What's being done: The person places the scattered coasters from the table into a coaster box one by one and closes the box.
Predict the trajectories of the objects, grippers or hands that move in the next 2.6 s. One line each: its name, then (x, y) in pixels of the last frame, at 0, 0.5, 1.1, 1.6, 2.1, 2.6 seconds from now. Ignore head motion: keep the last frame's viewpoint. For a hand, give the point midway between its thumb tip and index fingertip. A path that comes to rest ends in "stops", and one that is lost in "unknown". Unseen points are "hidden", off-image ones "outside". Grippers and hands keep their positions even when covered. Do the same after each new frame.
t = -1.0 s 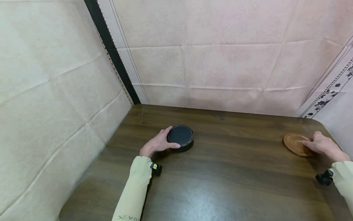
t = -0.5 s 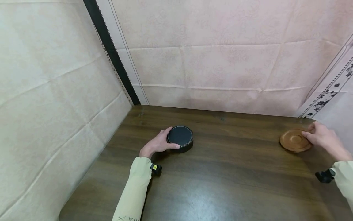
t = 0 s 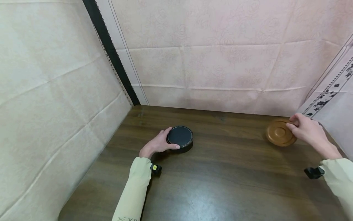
round brown wooden coaster: (281, 133) (257, 128) (229, 125) (206, 127) (191, 128) (182, 134)
right hand: (287, 122) (265, 120) (237, 118) (213, 121) (198, 124) (190, 132)

